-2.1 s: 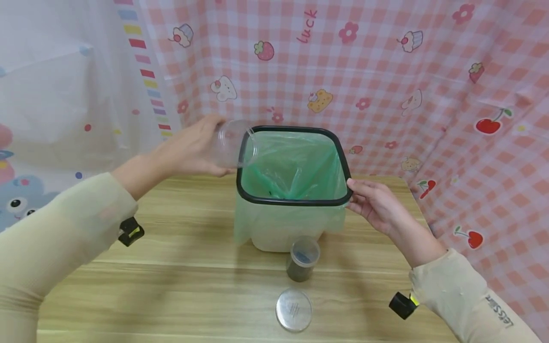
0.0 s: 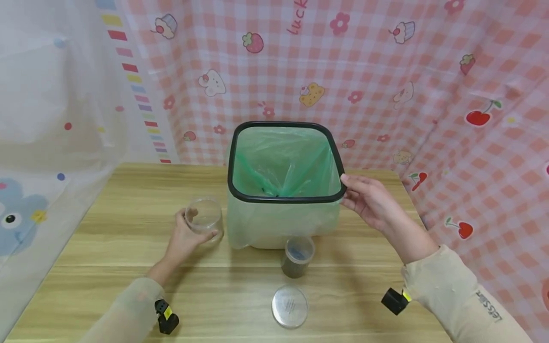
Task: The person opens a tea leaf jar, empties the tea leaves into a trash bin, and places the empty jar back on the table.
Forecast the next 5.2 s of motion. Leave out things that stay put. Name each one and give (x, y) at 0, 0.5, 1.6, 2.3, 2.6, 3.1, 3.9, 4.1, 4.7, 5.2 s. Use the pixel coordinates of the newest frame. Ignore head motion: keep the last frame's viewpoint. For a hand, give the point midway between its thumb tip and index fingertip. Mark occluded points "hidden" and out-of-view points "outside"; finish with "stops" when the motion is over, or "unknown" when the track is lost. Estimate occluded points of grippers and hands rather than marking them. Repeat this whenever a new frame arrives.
left hand: (206, 218) (209, 220) (208, 221) (208, 221) (208, 221) (207, 221) (228, 250) (243, 255) (276, 259) (287, 253)
right hand: (335, 178) (336, 179) (336, 179) (338, 179) (338, 178) (340, 182) (334, 219) (325, 228) (305, 243) (295, 243)

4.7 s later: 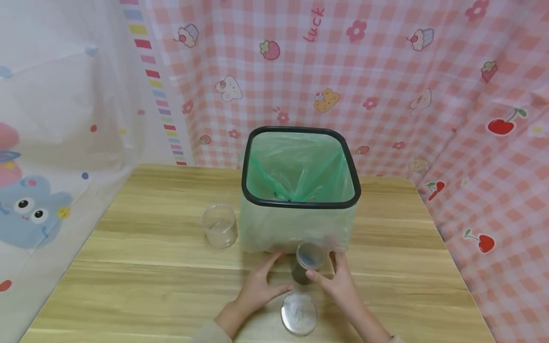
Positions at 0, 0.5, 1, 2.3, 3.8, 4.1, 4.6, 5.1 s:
clear jar of tea leaves: (307, 265) (308, 265) (303, 269) (288, 278) (289, 275) (289, 276) (281, 293) (272, 314)
clear plastic lid: (311, 254) (310, 255) (306, 260) (305, 267) (305, 267) (304, 269) (303, 280) (295, 298)
left hand: (287, 264) (298, 259) (296, 262) (291, 268) (296, 268) (295, 270) (290, 289) (281, 302)
right hand: (317, 249) (307, 249) (302, 255) (302, 258) (288, 255) (286, 256) (282, 268) (277, 289)

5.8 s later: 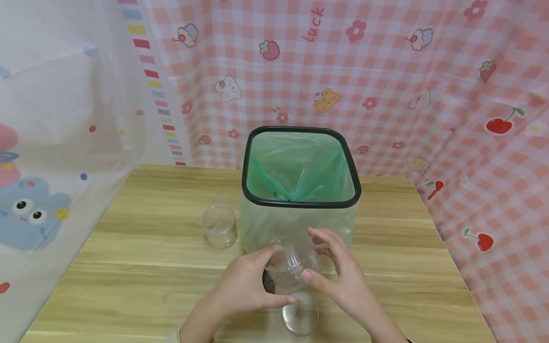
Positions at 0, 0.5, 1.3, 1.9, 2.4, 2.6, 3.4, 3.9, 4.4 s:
clear jar of tea leaves: (286, 270) (286, 272) (283, 288) (266, 316) (271, 316) (276, 297) (280, 275) (275, 307) (275, 309)
clear plastic lid: (303, 259) (304, 267) (303, 283) (294, 299) (301, 303) (303, 279) (301, 267) (301, 290) (302, 291)
left hand: (288, 268) (285, 269) (287, 287) (267, 310) (274, 308) (285, 287) (284, 271) (282, 296) (282, 294)
right hand: (301, 247) (297, 256) (294, 276) (285, 297) (296, 291) (308, 258) (293, 259) (293, 283) (298, 280)

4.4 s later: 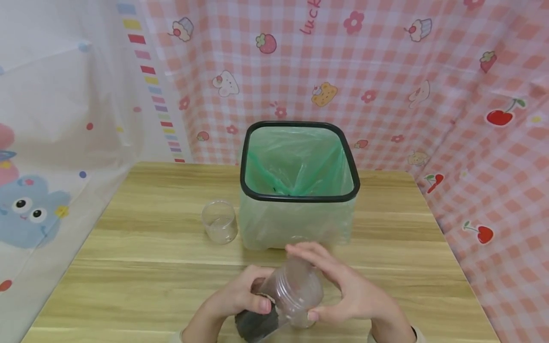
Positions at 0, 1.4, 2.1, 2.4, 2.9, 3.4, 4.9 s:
clear jar of tea leaves: (274, 302) (271, 295) (276, 268) (277, 268) (274, 285) (270, 305) (269, 293)
clear plastic lid: (300, 284) (298, 290) (295, 263) (297, 264) (297, 284) (299, 302) (293, 287)
left hand: (281, 287) (281, 286) (278, 265) (279, 265) (280, 282) (278, 293) (276, 286)
right hand: (296, 274) (293, 283) (299, 249) (290, 255) (292, 279) (294, 294) (289, 279)

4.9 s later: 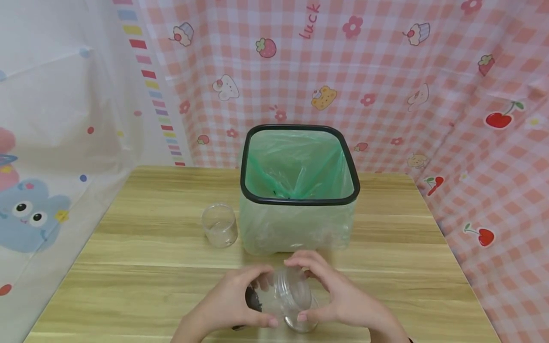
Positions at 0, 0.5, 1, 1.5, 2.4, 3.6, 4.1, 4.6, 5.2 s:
clear jar of tea leaves: (269, 297) (268, 305) (272, 275) (274, 275) (264, 286) (252, 281) (247, 285) (246, 285) (241, 282)
clear plastic lid: (294, 291) (296, 298) (292, 266) (293, 271) (300, 278) (332, 281) (336, 284) stops
left hand: (277, 290) (276, 294) (274, 274) (274, 274) (270, 283) (256, 279) (252, 281) (251, 281) (246, 280)
right hand: (290, 283) (290, 289) (298, 259) (288, 261) (298, 273) (324, 276) (329, 276) (328, 280) (328, 281)

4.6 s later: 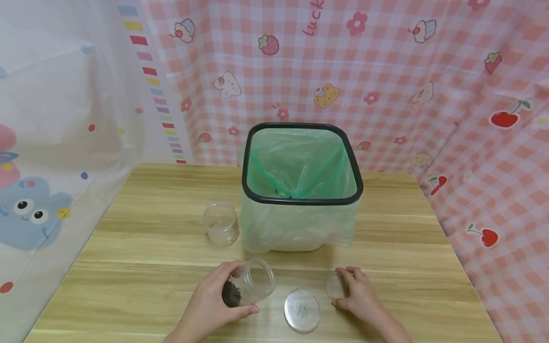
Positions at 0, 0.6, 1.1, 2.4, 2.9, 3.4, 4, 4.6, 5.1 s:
clear jar of tea leaves: (247, 284) (242, 281) (233, 278) (213, 261) (209, 252) (206, 229) (201, 188) (219, 153) (234, 144)
left hand: (252, 281) (247, 279) (239, 275) (220, 258) (215, 250) (209, 229) (205, 188) (224, 155) (239, 146)
right hand: (330, 280) (330, 280) (331, 278) (355, 179) (352, 186) stops

